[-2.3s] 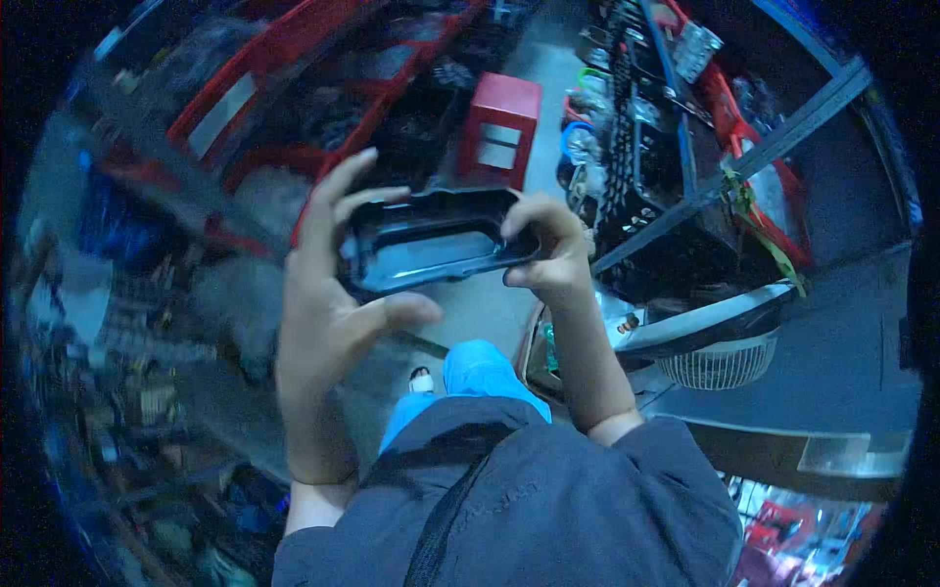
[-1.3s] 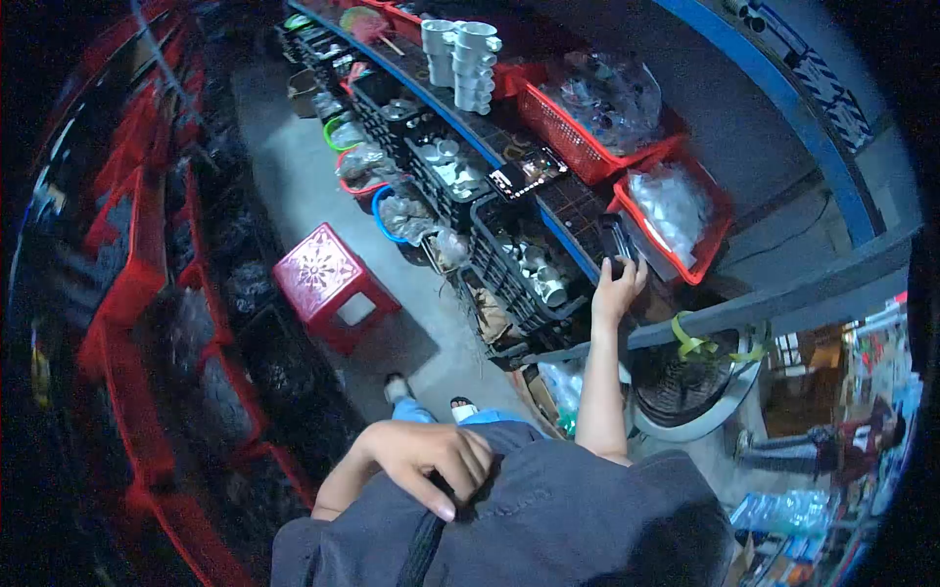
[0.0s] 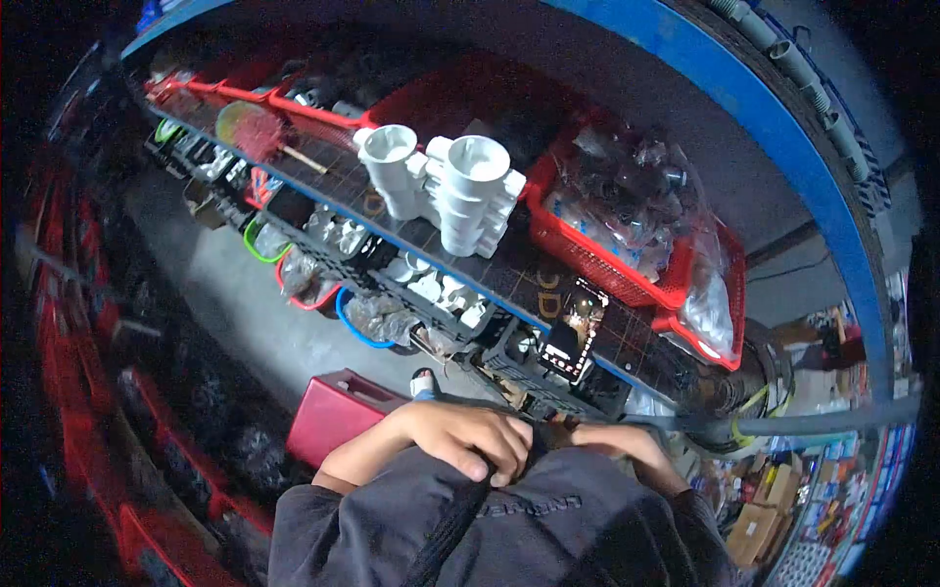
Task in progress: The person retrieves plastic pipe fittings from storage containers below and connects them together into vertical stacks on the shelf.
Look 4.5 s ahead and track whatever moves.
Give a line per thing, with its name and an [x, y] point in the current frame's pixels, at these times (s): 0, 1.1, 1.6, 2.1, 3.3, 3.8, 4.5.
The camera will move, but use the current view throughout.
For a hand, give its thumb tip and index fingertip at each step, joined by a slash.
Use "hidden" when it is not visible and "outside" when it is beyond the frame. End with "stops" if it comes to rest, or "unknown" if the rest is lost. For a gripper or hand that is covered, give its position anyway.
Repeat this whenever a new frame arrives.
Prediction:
black plastic case: [668, 367] [668, 367] [668, 367] [668, 367] outside hidden hidden
left hand: [481, 483]/[495, 482] outside [156, 528]/[171, 516] [161, 539]/[167, 528] outside unknown
right hand: [579, 466]/[564, 454] outside [263, 583]/[256, 582] outside outside unknown

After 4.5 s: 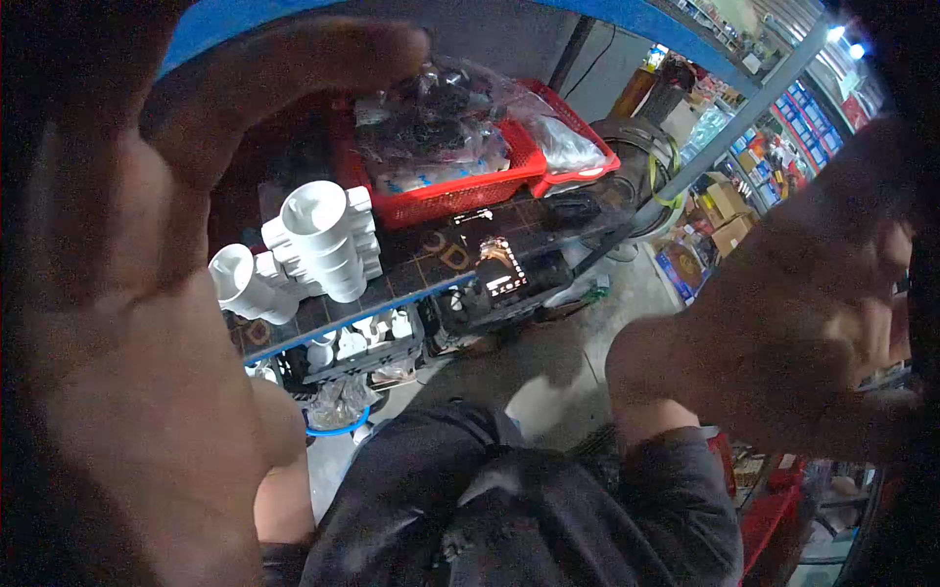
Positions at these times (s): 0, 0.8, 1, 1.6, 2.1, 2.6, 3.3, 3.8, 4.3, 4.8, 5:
black plastic case: [570, 210] [570, 210] [570, 210] [570, 210] [570, 210] [636, 307] [637, 318] stops

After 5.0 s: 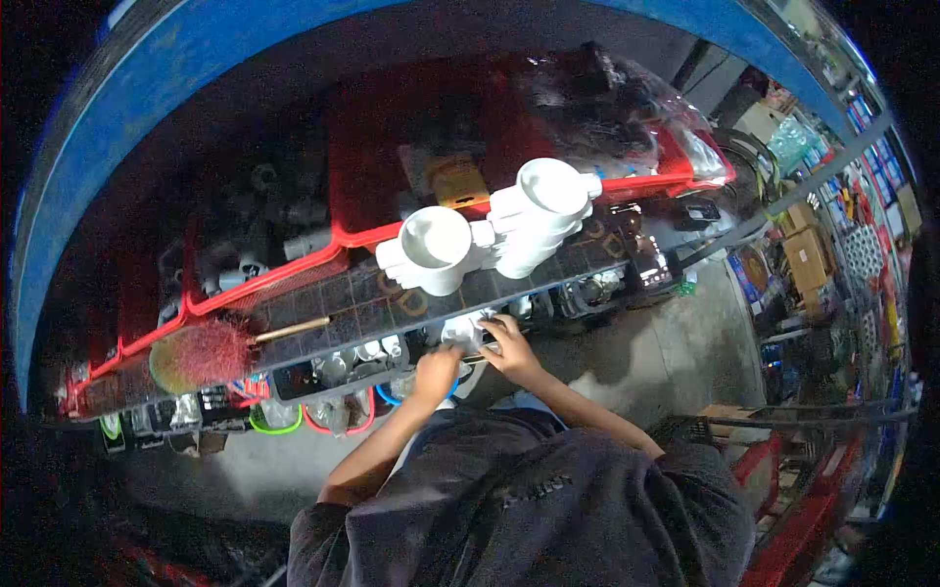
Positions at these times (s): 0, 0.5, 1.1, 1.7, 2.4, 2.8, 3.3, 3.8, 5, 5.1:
white two-way round pipe fitting: [467, 332] [460, 358] [415, 271] [436, 245] [433, 252] [437, 242] stops
left hand: [455, 358]/[457, 353] [420, 409]/[389, 364] [376, 331]/[351, 303] [380, 289]/[357, 259] [389, 291]/[362, 253] [283, 481]/[196, 463] unknown
right hand: [482, 352]/[481, 324] [505, 376]/[505, 353] [726, 232]/[730, 220] [524, 298]/[510, 272] [491, 288]/[480, 261] [611, 486]/[740, 414] outside outside [566, 463]/[548, 458] [595, 456]/[576, 452]

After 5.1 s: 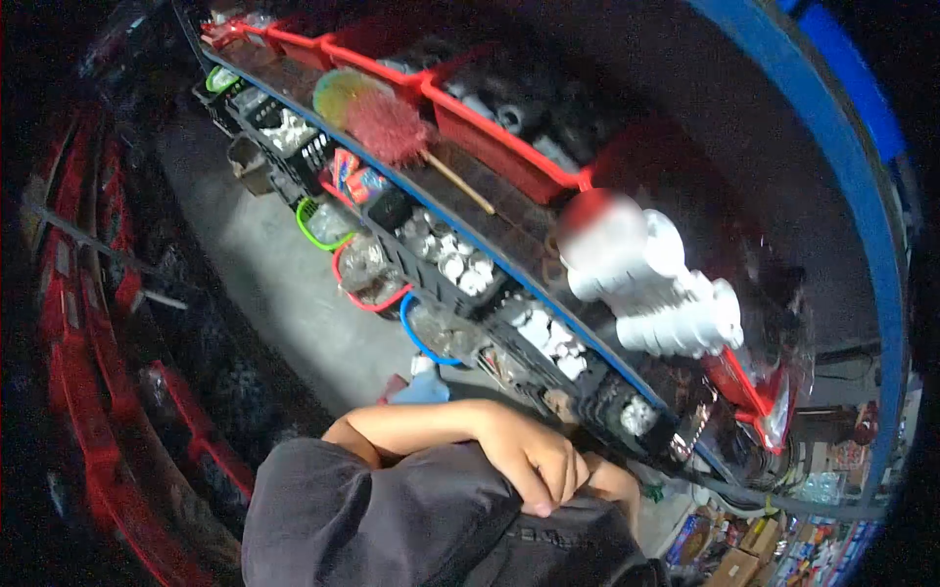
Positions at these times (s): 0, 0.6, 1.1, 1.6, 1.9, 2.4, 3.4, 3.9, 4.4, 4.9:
white two-way round pipe fitting: hidden hidden hidden hidden hidden [579, 359] [600, 430] [638, 430] [757, 354] [749, 300]
left hand: [541, 517]/[528, 500] [589, 419]/[587, 437] [555, 352]/[551, 336] [552, 330]/[551, 322] [549, 326]/[550, 320] [555, 340]/[555, 333] [586, 415]/[589, 408] [615, 421]/[617, 406] [735, 344]/[726, 312] [729, 288]/[721, 252]
right hand: [554, 490]/[541, 474] [610, 443]/[606, 445] [572, 371]/[580, 363] [560, 359]/[567, 347] [567, 362]/[572, 350] [579, 359]/[584, 350] [621, 436]/[613, 435] [652, 450]/[662, 426] [758, 385]/[773, 370] [755, 329]/[766, 314]

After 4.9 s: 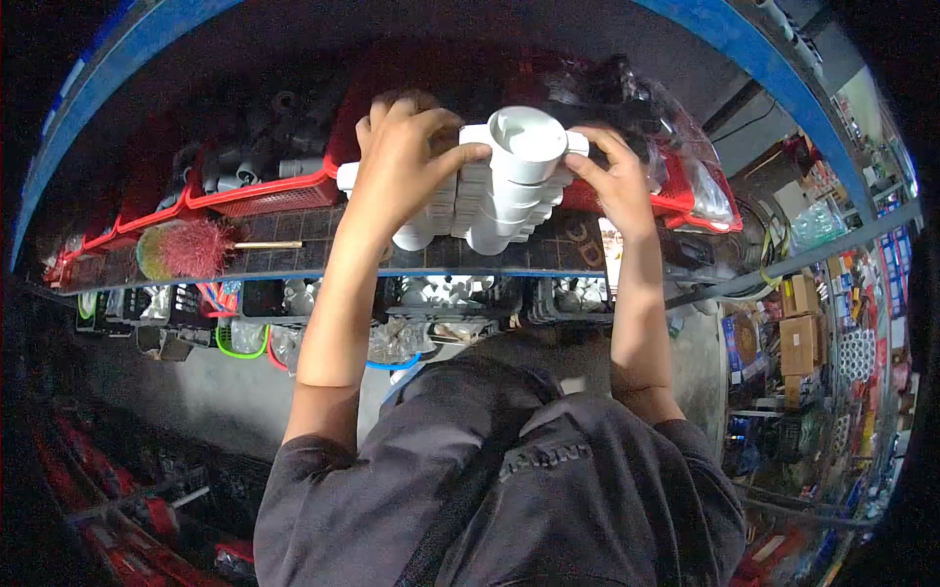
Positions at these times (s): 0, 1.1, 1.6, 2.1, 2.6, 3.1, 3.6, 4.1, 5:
white three-way round pipe fitting: hidden hidden hidden hidden hidden hidden hidden [455, 299] [393, 186]
left hand: [481, 155]/[450, 130] [473, 173]/[454, 139] [479, 172]/[457, 139] [443, 185]/[424, 158] [476, 450]/[469, 434] [444, 322]/[445, 323] [433, 305]/[435, 298] [432, 304]/[428, 284] [326, 222]/[307, 178]
right hand: [565, 160]/[569, 135] [570, 167]/[570, 137] [573, 167]/[572, 138] [646, 247]/[650, 219] [582, 404]/[557, 389] [481, 339]/[482, 335] [454, 284]/[460, 275] [472, 306]/[478, 294] [455, 214]/[447, 164]

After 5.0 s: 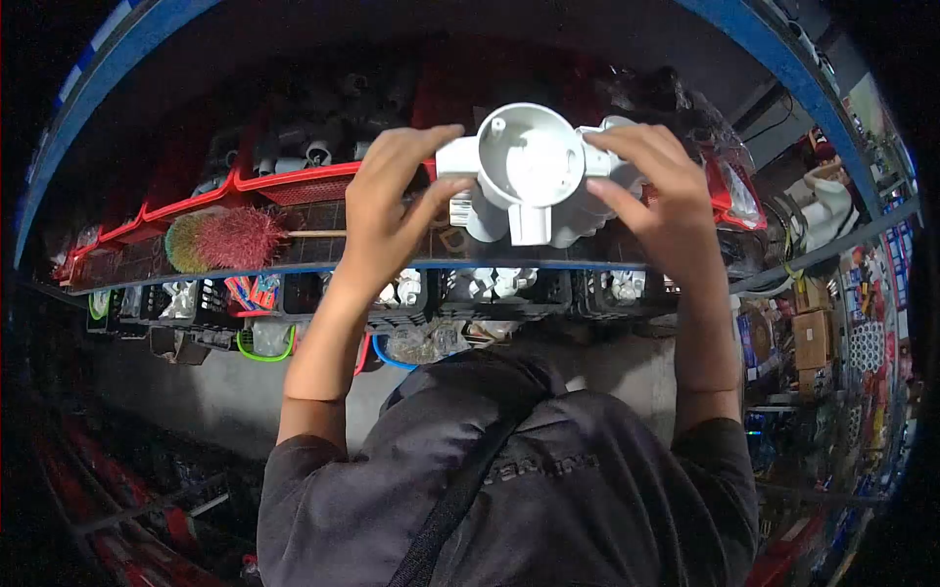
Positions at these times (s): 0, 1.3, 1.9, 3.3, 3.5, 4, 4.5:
white three-way round pipe fitting: [529, 157] [522, 135] stops
left hand: [467, 182]/[454, 135] [471, 154]/[467, 117] [446, 144]/[443, 115] [484, 350]/[476, 373] [475, 317]/[479, 349] [486, 287]/[486, 283] [467, 278]/[462, 269]
right hand: [600, 186]/[598, 141] [574, 160]/[571, 129] [620, 160]/[616, 106] [559, 400]/[553, 388] [543, 376]/[536, 363] [514, 298]/[517, 291] [518, 281]/[530, 264]

